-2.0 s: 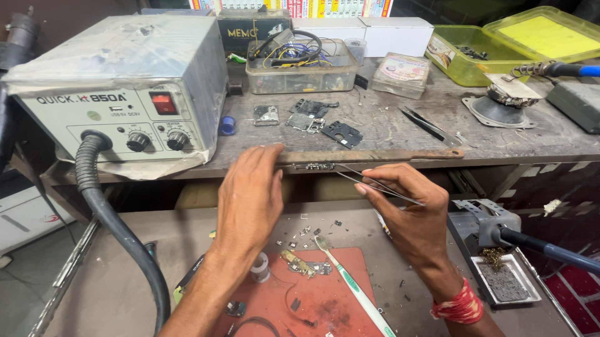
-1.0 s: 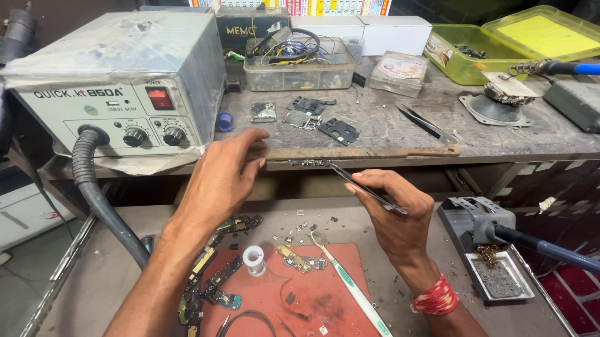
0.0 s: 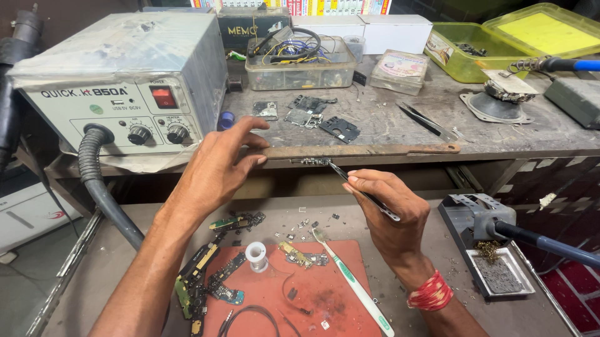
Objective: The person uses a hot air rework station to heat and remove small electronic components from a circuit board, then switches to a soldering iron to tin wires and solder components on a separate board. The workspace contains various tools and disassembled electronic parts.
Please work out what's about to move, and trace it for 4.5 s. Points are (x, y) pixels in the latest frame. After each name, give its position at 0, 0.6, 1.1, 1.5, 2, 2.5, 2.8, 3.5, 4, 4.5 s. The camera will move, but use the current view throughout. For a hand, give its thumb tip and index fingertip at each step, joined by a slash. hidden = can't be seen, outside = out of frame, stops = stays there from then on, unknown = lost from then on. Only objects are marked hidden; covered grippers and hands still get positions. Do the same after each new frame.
metal tweezers: (365, 192) (369, 198) (389, 214) (408, 287) (408, 311) (403, 312) (404, 315) (415, 310) stops
small dark circuit board: (310, 161) (307, 172) (311, 183) (322, 246) (325, 268) (324, 271) (325, 272) (326, 271) (327, 287) (326, 291)
left hand: (262, 157)/(265, 125) (260, 160)/(261, 125) (273, 207)/(274, 160) (309, 280)/(301, 228) (315, 283)/(313, 248) (307, 285)/(315, 243) (311, 287)/(311, 242) (312, 287)/(313, 247) (317, 300)/(311, 247) (315, 307)/(308, 256)
right hand: (349, 186)/(352, 180) (352, 192)/(356, 186) (368, 210)/(371, 199) (385, 279)/(389, 266) (388, 305)/(388, 290) (385, 304)/(385, 292) (386, 307)/(385, 295) (388, 306)/(397, 292) (391, 303)/(398, 287) (390, 300)/(399, 288)

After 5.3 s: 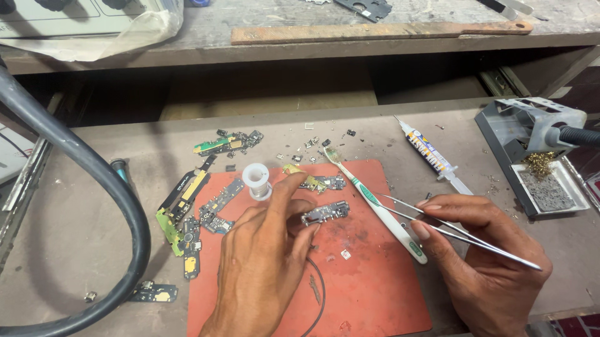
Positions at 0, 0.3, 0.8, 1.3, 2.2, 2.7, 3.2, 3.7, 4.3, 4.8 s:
metal tweezers: (459, 234) (456, 228) (439, 223) (435, 228) (465, 217) (449, 217) (452, 217) (451, 220) (441, 225) (461, 224)
small dark circuit board: (325, 213) (332, 219) (329, 220) (328, 221) (333, 222) stops
white and green toothbrush: (374, 203) (374, 203) (374, 203) (376, 197) (400, 175) (396, 171) stops
thin black audio cable: (319, 286) (319, 286) (319, 286) (319, 286) (319, 286) (319, 286) (319, 286) (319, 286) (285, 286) (292, 289)
left hand: (311, 231)/(304, 174) (317, 238)/(308, 179) (316, 239)/(314, 188) (318, 239)/(315, 192) (320, 239)/(330, 189) (314, 235)/(319, 187) (286, 232)/(300, 201) (258, 229)/(259, 207) (281, 266)/(282, 234) (298, 241)/(303, 225)
right hand: (420, 225)/(433, 210) (418, 225)/(430, 207) (406, 222)/(415, 208) (407, 225)/(414, 210) (435, 209)/(439, 187) (432, 214)/(429, 202) (449, 209)/(432, 200) (453, 214)/(440, 204) (441, 219)/(428, 205) (470, 215)/(441, 213)

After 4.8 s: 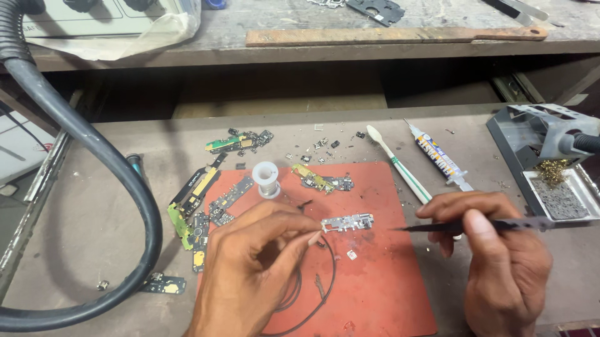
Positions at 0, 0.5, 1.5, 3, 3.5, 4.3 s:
metal tweezers: (471, 226) (423, 247) (438, 218) (463, 218) (463, 212) (448, 227)
small dark circuit board: (348, 223) (348, 223) (348, 223) (371, 203) (373, 197) (375, 197)
thin black audio cable: (302, 285) (334, 284) (343, 282) (245, 262) stops
left hand: (307, 239)/(313, 224) (344, 218)/(348, 204) (357, 219)/(363, 214) (345, 211)/(342, 207) (353, 211)/(348, 202) (353, 211)/(347, 205)
right hand: (480, 217)/(451, 215) (373, 254)/(369, 239) (440, 214)/(423, 202) (490, 217)/(471, 209) (506, 214)/(486, 205) (451, 243)/(454, 219)

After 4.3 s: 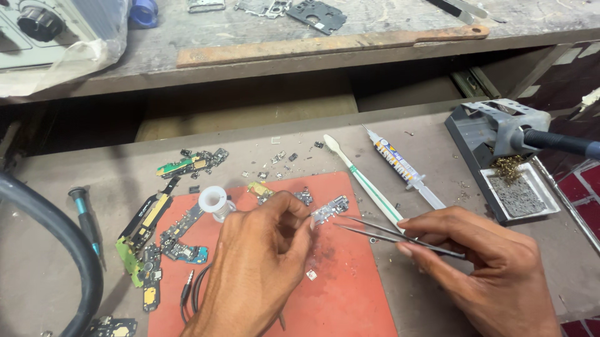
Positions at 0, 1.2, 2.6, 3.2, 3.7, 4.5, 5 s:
metal tweezers: (401, 238) (385, 261) stops
blue soldering iron: (572, 145) (572, 145) outside outside outside outside outside
left hand: (306, 228)/(302, 221) (319, 222)/(313, 213) (319, 222)/(310, 206) (316, 223)/(313, 207) (318, 221)/(311, 208) (324, 223)/(318, 209) (325, 224)/(319, 212)
right hand: (408, 250)/(409, 226) (546, 168)/(537, 175) outside outside outside outside outside

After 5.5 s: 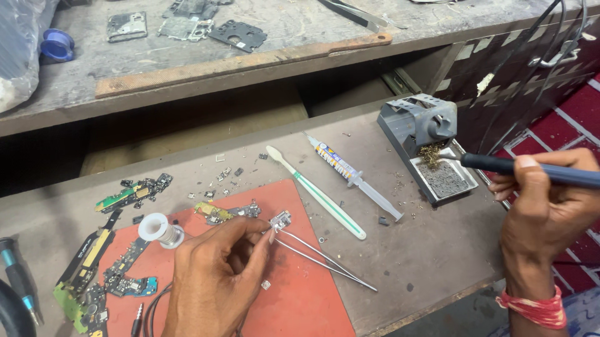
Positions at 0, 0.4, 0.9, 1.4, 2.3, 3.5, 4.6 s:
small dark circuit board: (279, 222) (281, 222) (281, 221) (280, 223) (279, 221) (277, 224) (264, 234)
blue soldering iron: (546, 172) (547, 167) (540, 172) (539, 173) (498, 178) (443, 180) (356, 169)
left hand: (270, 236)/(265, 224) (270, 233)/(265, 223) (271, 234)/(266, 223) (270, 240)/(266, 229) (263, 235)/(263, 222) (263, 238)/(259, 221) (171, 205)/(161, 209)
right hand: (530, 156)/(526, 167) (525, 153)/(528, 162) (528, 158)/(525, 166) (527, 164)/(523, 175) (464, 161)/(462, 172) (415, 168)/(401, 169) (325, 170)/(311, 177)

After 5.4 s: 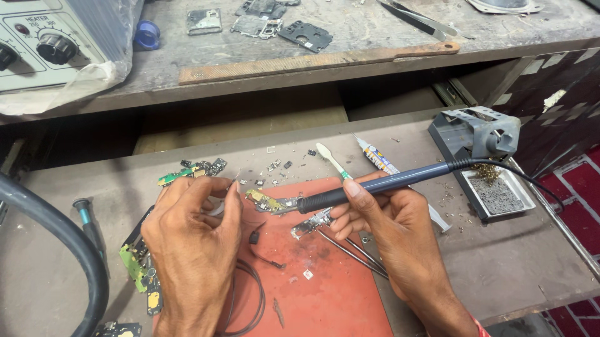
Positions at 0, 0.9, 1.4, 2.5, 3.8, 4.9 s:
right hand: (355, 188)/(342, 197) (355, 186)/(333, 196) stops

